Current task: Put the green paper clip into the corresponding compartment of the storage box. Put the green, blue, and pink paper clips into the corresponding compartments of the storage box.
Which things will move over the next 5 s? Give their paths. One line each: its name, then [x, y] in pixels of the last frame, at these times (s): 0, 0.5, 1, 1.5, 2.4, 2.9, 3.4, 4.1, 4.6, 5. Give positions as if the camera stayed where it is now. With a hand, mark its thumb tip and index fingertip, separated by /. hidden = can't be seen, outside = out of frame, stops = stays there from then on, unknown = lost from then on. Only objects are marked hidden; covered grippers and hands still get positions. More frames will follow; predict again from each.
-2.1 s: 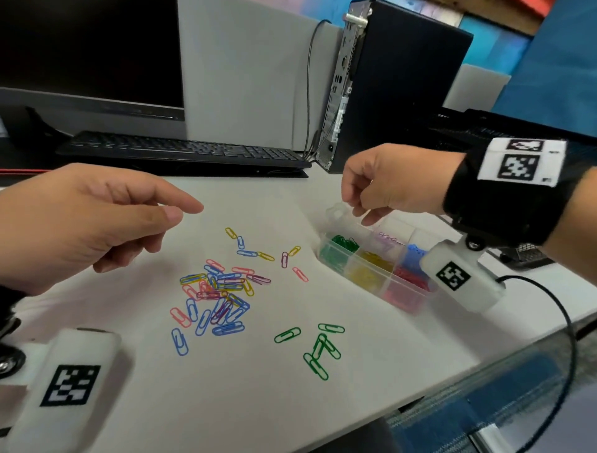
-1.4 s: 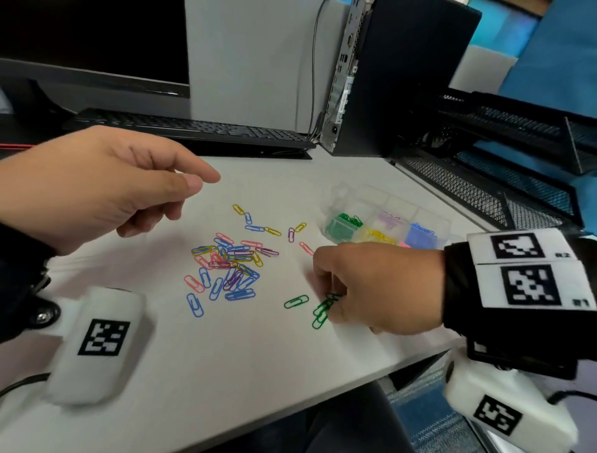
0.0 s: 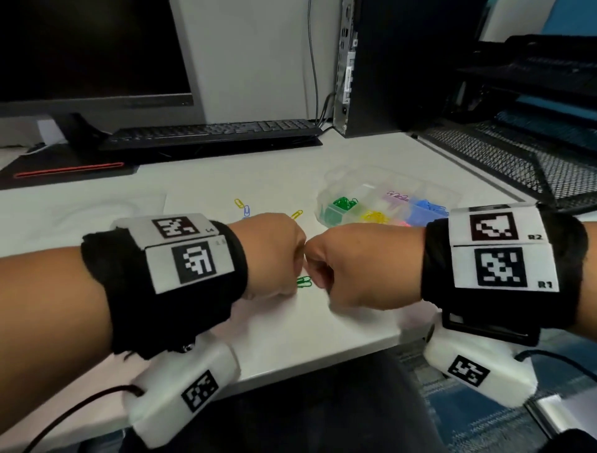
green paper clips: [303, 282] [303, 282] [305, 285] [332, 270] [332, 273] [327, 271] [350, 278] hidden hidden hidden
left hand: [293, 278]/[298, 274] [297, 284]/[302, 278] [293, 275]/[309, 273] [321, 284]/[309, 261] [337, 266]/[336, 260] [329, 279]/[314, 265] [339, 280]/[336, 273] [304, 166]/[309, 168] [227, 268]/[232, 231] [233, 259]/[239, 245]
right hand: [329, 285]/[322, 285] [329, 275]/[327, 284] [349, 170]/[344, 166] [425, 204]/[412, 192] [423, 280]/[411, 275] [424, 272]/[411, 267] [427, 273]/[416, 270] [427, 266]/[422, 263] [429, 267]/[412, 266] [407, 276]/[394, 275]

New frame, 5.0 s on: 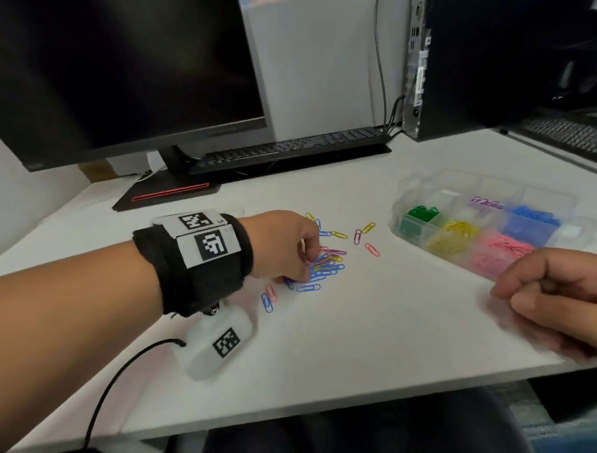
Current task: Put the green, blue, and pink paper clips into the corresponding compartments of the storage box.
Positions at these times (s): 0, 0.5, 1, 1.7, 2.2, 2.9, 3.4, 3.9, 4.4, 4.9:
yellow paper clip: hidden hidden hidden hidden hidden [357, 218] [422, 212] [462, 197] hidden hidden
blue paper clip: hidden hidden hidden hidden hidden [389, 222] [508, 194] [523, 200] [542, 179] [543, 183]
left hand: [307, 273]/[312, 259] [306, 267]/[315, 259] [282, 259]/[294, 257] [297, 282]/[308, 264] [302, 272]/[317, 266] [344, 232]/[352, 227] [402, 214]/[417, 215] [452, 191]/[461, 193] [439, 177]/[450, 193] [429, 177]/[438, 189]
right hand: [511, 302]/[493, 300] [365, 296]/[359, 285] [322, 269]/[320, 253] [334, 278]/[328, 272] [347, 277]/[342, 274] [406, 229]/[400, 226] [529, 203]/[524, 199] [543, 209]/[541, 205] [555, 183]/[548, 193] [561, 182]/[546, 188]

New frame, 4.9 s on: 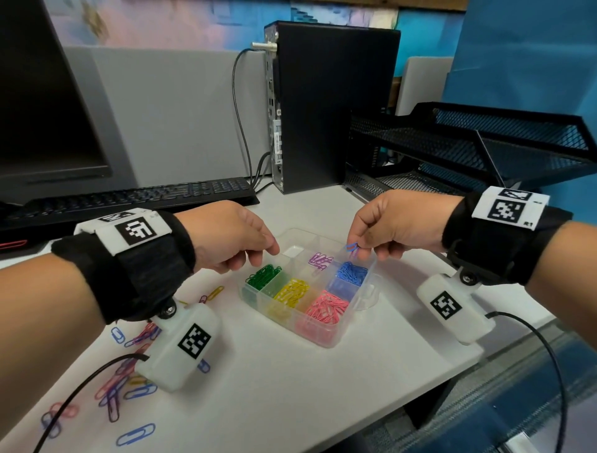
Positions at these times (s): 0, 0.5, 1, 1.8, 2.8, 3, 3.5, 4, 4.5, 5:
blue paper clip: hidden hidden hidden hidden hidden hidden hidden hidden [146, 342] [264, 256]
left hand: [265, 244]/[273, 254] [264, 246]/[274, 257] [274, 239]/[284, 251] [327, 196]/[318, 230] [222, 243]/[218, 243] [149, 315]/[157, 296] [48, 434]/[91, 369] [129, 374]/[130, 340] [134, 355]/[123, 352] [139, 349]/[142, 345]
right hand: [363, 247]/[354, 252] [363, 246]/[357, 248] [337, 224]/[330, 225] [347, 226]/[343, 231] [342, 245]/[331, 250] [257, 292]/[250, 294] outside/[137, 381] [148, 359]/[148, 346] [150, 350]/[154, 341] [270, 274]/[270, 267]

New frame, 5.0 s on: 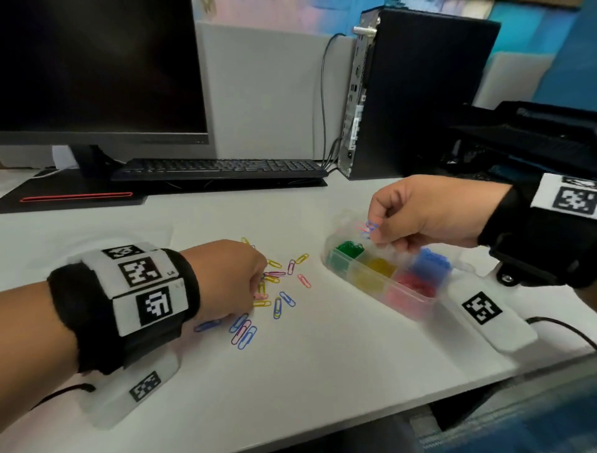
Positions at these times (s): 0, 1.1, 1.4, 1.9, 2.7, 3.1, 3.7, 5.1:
blue paper clip: [370, 227] [449, 222] [432, 222] [422, 246] hidden hidden hidden hidden
pink paper clip: [366, 230] [441, 223] [423, 225] hidden hidden hidden hidden hidden
pink paper clip: hidden hidden hidden hidden [332, 207] [405, 220] [447, 228] hidden
blue paper clip: hidden hidden hidden hidden [328, 227] [402, 233] [421, 246] hidden
left hand: [248, 294]/[251, 290] [243, 307]/[262, 288] [245, 307]/[267, 287] [247, 309]/[267, 287] [322, 237]/[321, 220] [401, 243]/[401, 218] [421, 242]/[429, 230] [446, 300]/[432, 290]
right hand: [373, 245]/[377, 238] [448, 238]/[453, 231] [432, 235]/[434, 230] [423, 253]/[423, 256] [400, 229]/[391, 226] [402, 213]/[410, 214] [456, 218]/[452, 223] [436, 269]/[447, 258]

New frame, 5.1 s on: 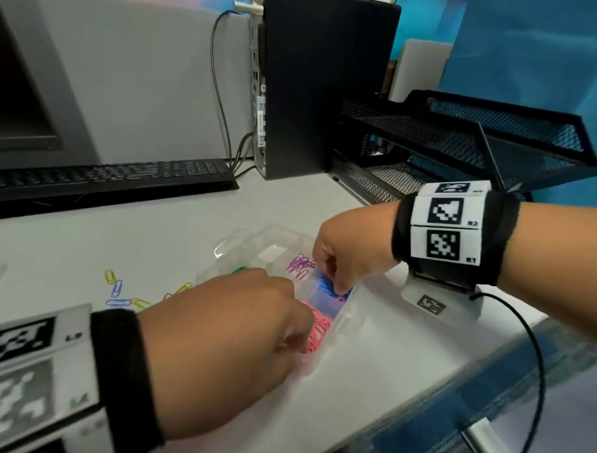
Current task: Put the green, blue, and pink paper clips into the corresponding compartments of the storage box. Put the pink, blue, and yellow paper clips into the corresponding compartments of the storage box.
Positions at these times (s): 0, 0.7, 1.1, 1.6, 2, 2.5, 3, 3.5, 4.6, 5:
left hand: [312, 347]/[306, 328] [259, 352]/[270, 335] [274, 343]/[267, 336] [254, 363]/[279, 330] [130, 268]/[126, 251] [99, 275]/[132, 252] [109, 317]/[153, 298] [28, 375]/[71, 332] [92, 365]/[85, 350] [83, 365]/[69, 354]
right hand: [332, 287]/[340, 275] [325, 310]/[340, 292] [333, 287]/[338, 288] [320, 275]/[328, 279] [303, 288]/[302, 297] [291, 383]/[296, 374] [82, 439]/[110, 400] [124, 357]/[145, 351] [114, 360]/[120, 350] [119, 357]/[111, 347]

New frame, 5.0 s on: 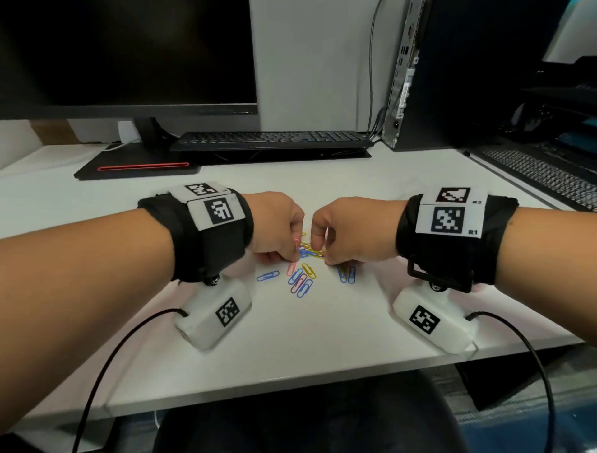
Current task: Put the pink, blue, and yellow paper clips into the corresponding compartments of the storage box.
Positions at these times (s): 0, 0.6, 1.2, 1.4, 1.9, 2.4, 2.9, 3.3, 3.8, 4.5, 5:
blue paper clip: hidden [372, 197] [459, 190] [463, 192] [487, 199] [506, 212] hidden hidden hidden hidden hidden
pink paper clip: [298, 242] [366, 185] [447, 177] [452, 179] [475, 183] [507, 204] [474, 184] hidden hidden hidden hidden
purple paper clip: hidden [416, 172] [482, 189] [502, 195] [520, 196] [539, 198] hidden hidden hidden hidden hidden
left hand: [297, 257]/[295, 245] [359, 205]/[363, 190] [445, 198]/[450, 186] [449, 200]/[455, 189] [474, 200]/[482, 194] [510, 195]/[513, 201] [475, 175]/[477, 181] [471, 188]/[472, 194] [352, 242]/[353, 245] [329, 254]/[339, 247] [296, 235]/[299, 233]
right hand: [324, 254]/[315, 248] [423, 170]/[409, 172] [506, 193]/[493, 187] [508, 200]/[493, 193] [526, 204]/[525, 192] [549, 205]/[544, 196] [506, 179]/[498, 176] [561, 229]/[551, 228] [491, 336]/[485, 331] [511, 255]/[504, 262] [479, 184]/[467, 174]

